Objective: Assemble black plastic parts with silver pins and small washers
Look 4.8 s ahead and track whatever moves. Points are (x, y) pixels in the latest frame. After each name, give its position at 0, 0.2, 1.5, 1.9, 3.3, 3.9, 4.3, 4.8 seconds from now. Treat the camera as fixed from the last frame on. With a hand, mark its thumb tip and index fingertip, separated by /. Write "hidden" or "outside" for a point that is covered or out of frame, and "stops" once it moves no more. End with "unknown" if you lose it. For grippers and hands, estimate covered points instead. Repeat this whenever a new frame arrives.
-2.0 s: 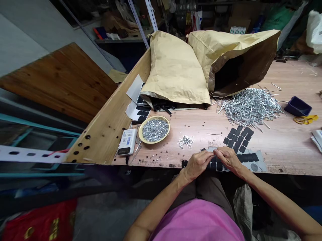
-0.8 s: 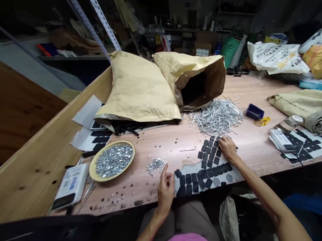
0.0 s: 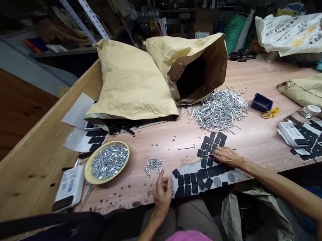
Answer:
left hand: (169, 179)/(163, 170) (169, 180)/(163, 170) (177, 143)/(178, 135) (160, 142)/(161, 133) (160, 142)/(162, 134) (157, 138)/(160, 135) (150, 137)/(150, 128) (150, 130)/(151, 128)
right hand: (218, 144)/(215, 148) (216, 147)/(217, 150) (187, 144)/(184, 143) (146, 117)/(141, 111) (136, 108)/(133, 110) (154, 119)/(152, 117) (161, 121)/(159, 121) (156, 118)/(155, 110)

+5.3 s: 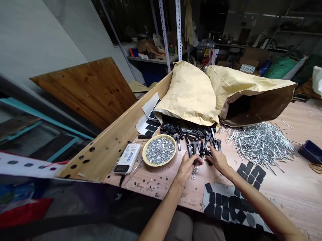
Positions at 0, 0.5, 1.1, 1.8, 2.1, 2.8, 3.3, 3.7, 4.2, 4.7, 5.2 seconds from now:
bunch of black plastic parts: (194, 150) (192, 153) (199, 152) (185, 146) (198, 152) (212, 163) (221, 169) (220, 167) (223, 168) (216, 156) (213, 154)
silver pin: (224, 169) (224, 169) (224, 169) (224, 169) (226, 166) (233, 160) (233, 163) (230, 164) hidden hidden hidden
left hand: (201, 154)/(197, 152) (201, 152)/(201, 150) (197, 151)/(198, 149) (197, 149)/(194, 151) (209, 156)/(205, 154) (220, 172)/(218, 166) (226, 180)/(225, 179) (225, 178)/(226, 176) (229, 177)/(229, 170) (228, 170)/(224, 164) (221, 166)/(219, 162)
right hand: (208, 154)/(206, 146) (203, 156)/(200, 153) (204, 147)/(201, 144) (205, 144)/(204, 144) (207, 162)/(203, 158) (236, 157)/(239, 148) (242, 160)/(243, 156) (236, 164)/(233, 160) (237, 147)/(235, 150) (235, 146)/(236, 148) (245, 150)/(241, 150)

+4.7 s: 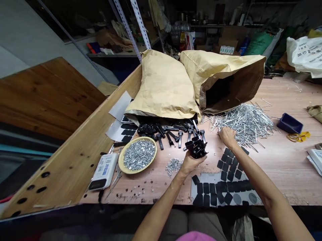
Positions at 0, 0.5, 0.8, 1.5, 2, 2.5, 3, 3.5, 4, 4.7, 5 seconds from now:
bunch of black plastic parts: (196, 147) (193, 146) (198, 146) (194, 143) (190, 144) (198, 146) (194, 142) (199, 147) (187, 144) (200, 150) (201, 150)
silver pin: hidden (224, 135) (212, 148) hidden hidden hidden hidden hidden hidden hidden hidden
silver pin: hidden hidden hidden hidden hidden hidden hidden hidden (212, 132) (207, 139) (211, 139)
left hand: (209, 158)/(205, 153) (203, 155)/(200, 152) (206, 156)/(203, 153) (205, 153)/(203, 150) (203, 153)/(199, 154) (209, 159)/(206, 156) (208, 155)/(206, 151) (207, 156)/(207, 151) (200, 152)/(196, 152) (201, 158)/(204, 153) (205, 159)/(206, 155)
right hand: (218, 132)/(220, 133) (225, 134)/(222, 135) (222, 143)/(219, 145) (213, 130)/(213, 134) (213, 131)/(213, 127) (205, 140)/(206, 136) (222, 133)/(222, 135) (222, 126)/(220, 128) (214, 132)/(213, 135) (211, 137)/(209, 138) (213, 138)/(207, 129)

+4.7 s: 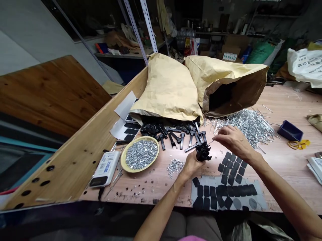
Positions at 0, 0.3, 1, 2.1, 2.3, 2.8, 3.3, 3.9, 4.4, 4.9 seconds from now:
bunch of black plastic parts: (203, 152) (204, 152) (201, 145) (208, 147) (213, 147) (211, 147) (203, 150) stops
left hand: (203, 160)/(206, 156) (207, 161)/(208, 158) (210, 156)/(209, 153) (213, 157)/(213, 151) (222, 156)/(219, 151) (213, 145)/(214, 148) (205, 149)/(204, 153) (185, 151)/(193, 150) (190, 194)/(192, 194) (176, 179)/(179, 174)
right hand: (214, 140)/(212, 141) (217, 141)/(212, 132) (223, 133)/(222, 134) (223, 144)/(219, 131) (218, 153)/(209, 149) (216, 141)/(212, 147) (206, 150)/(209, 149) (195, 174)/(193, 175) (192, 183)/(191, 185) (185, 165)/(185, 166)

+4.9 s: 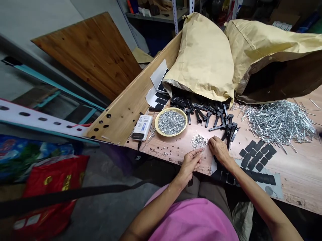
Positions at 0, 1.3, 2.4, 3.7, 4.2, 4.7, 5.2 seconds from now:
silver pin: hidden (225, 158) (224, 154) (230, 156) (235, 164) (236, 162) (237, 160)
left hand: (206, 152)/(205, 150) (220, 159)/(219, 155) (221, 158)/(224, 153) (231, 161)/(230, 156) (235, 166)/(234, 164) (231, 164)/(236, 162) (233, 163)/(237, 162)
right hand: (210, 144)/(208, 145) (221, 156)/(216, 154) (225, 155)/(221, 153) (231, 156)/(228, 155) (237, 165)/(232, 164) (238, 162)/(235, 164) (240, 162)/(234, 161)

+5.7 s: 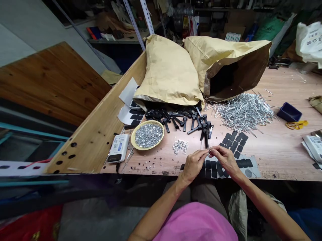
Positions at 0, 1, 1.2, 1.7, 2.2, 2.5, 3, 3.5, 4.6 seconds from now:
silver pin: (210, 151) (215, 153) (216, 152) (217, 153) (219, 152) (226, 145) (228, 144) hidden hidden
left hand: (207, 154)/(213, 151) (212, 155)/(217, 153) (214, 155)/(218, 154) (211, 156)/(216, 154) (214, 156)/(218, 154) (216, 148)/(218, 148) (209, 142)/(210, 140) (208, 151)/(210, 153) (221, 142)/(225, 140)
right hand: (211, 150)/(209, 152) (217, 153)/(215, 154) (218, 153)/(216, 154) (219, 153)/(218, 155) (220, 150)/(223, 159) (226, 145)/(223, 156) (230, 147)/(226, 148) (239, 137)/(237, 138) (235, 150)/(235, 154)

